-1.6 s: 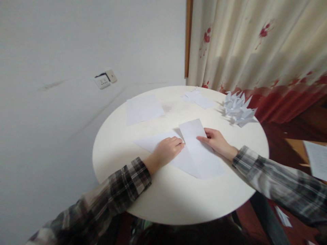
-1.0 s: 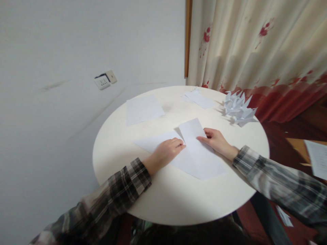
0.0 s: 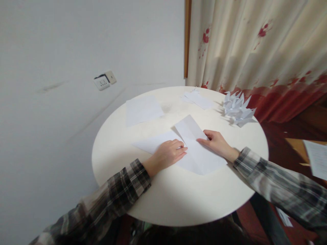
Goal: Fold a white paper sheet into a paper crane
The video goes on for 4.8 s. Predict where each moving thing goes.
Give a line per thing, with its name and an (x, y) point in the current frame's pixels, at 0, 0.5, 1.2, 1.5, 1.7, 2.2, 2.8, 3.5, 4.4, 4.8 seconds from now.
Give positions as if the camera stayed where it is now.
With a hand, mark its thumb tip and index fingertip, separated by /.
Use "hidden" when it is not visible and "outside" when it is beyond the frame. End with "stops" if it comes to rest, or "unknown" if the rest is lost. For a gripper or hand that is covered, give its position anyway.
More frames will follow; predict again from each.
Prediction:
white paper sheet with diagonal crease: (165, 144) (165, 144) (165, 143) (165, 143) (165, 143) (164, 141) (164, 140) (164, 139) (167, 138) (167, 138)

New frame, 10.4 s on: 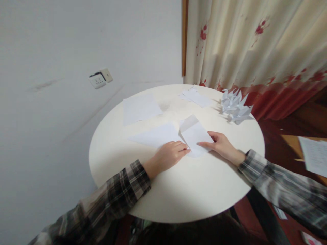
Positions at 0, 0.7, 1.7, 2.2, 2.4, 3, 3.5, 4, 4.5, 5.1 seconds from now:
white paper sheet with diagonal crease: (161, 136) (164, 135) (161, 136) (161, 137) (161, 137) (161, 137) (161, 137) (162, 137) (164, 137) (169, 135)
narrow white paper strip: (196, 135) (197, 135) (195, 134) (198, 136) (198, 136) (195, 133) (189, 99) (194, 64) (199, 97) (200, 97)
left hand: (185, 154)/(190, 152) (189, 159)/(192, 155) (188, 160)/(194, 157) (188, 160)/(193, 158) (188, 160)/(193, 157) (189, 161)/(194, 157) (190, 159)/(195, 148) (188, 156)/(191, 151) (181, 141)/(184, 144) (184, 142)/(186, 146)
right hand: (199, 144)/(200, 141) (200, 144)/(200, 141) (200, 146)/(201, 142) (201, 146)/(200, 142) (201, 145)/(200, 141) (202, 140)/(201, 137) (197, 101)/(193, 95) (202, 75)/(202, 67) (203, 101)/(203, 103) (189, 133)/(189, 137)

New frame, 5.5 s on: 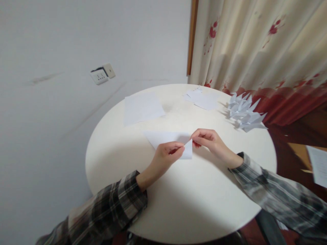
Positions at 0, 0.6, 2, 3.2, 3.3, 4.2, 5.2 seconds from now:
white paper sheet with diagonal crease: (170, 140) (169, 139) (170, 142) (170, 140) (170, 140) (168, 139) (175, 148)
left hand: (184, 148)/(186, 152) (180, 144)/(183, 146) (186, 151)/(185, 145) (187, 151)/(184, 143) (186, 150)/(183, 143) (185, 147)/(186, 146) (186, 145)/(187, 146)
right hand: (193, 139)/(193, 144) (191, 150)/(191, 152) (194, 149)/(198, 151) (190, 153)/(195, 156) (192, 150)/(197, 153) (206, 122)/(210, 136) (194, 145)/(186, 142)

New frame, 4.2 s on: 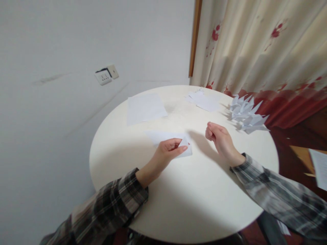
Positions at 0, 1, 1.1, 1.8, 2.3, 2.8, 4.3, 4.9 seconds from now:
white paper sheet with diagonal crease: (171, 140) (178, 148) (181, 148) (179, 140) (178, 141) (177, 138) (190, 150) (189, 148)
left hand: (187, 148)/(189, 146) (188, 145)/(189, 147) (182, 137)/(183, 138) (178, 138)/(177, 135) (174, 134)/(172, 130) (174, 134)/(171, 126) (171, 151)/(174, 151) (170, 143)/(173, 141)
right hand: (209, 123)/(212, 137) (196, 145)/(188, 143) (196, 160)/(188, 149) (197, 146)/(197, 146) (204, 144)/(207, 149) (204, 140)/(210, 144) (219, 127)/(223, 131) (207, 143)/(202, 141)

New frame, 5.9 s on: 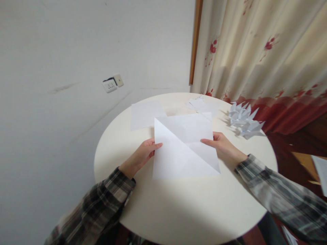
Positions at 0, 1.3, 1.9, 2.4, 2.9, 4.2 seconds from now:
white paper sheet with diagonal crease: (185, 146) (185, 157) (188, 171) (179, 154) stops
left hand: (164, 145)/(168, 140) (170, 153)/(177, 153) (168, 155)/(178, 158) (170, 158)/(181, 160) (172, 150)/(169, 134) (170, 150)/(173, 138)
right hand: (203, 141)/(200, 139) (204, 137)/(200, 141) (195, 154)/(187, 149) (189, 156)/(191, 159) (186, 153)/(195, 155) (182, 146)/(184, 141)

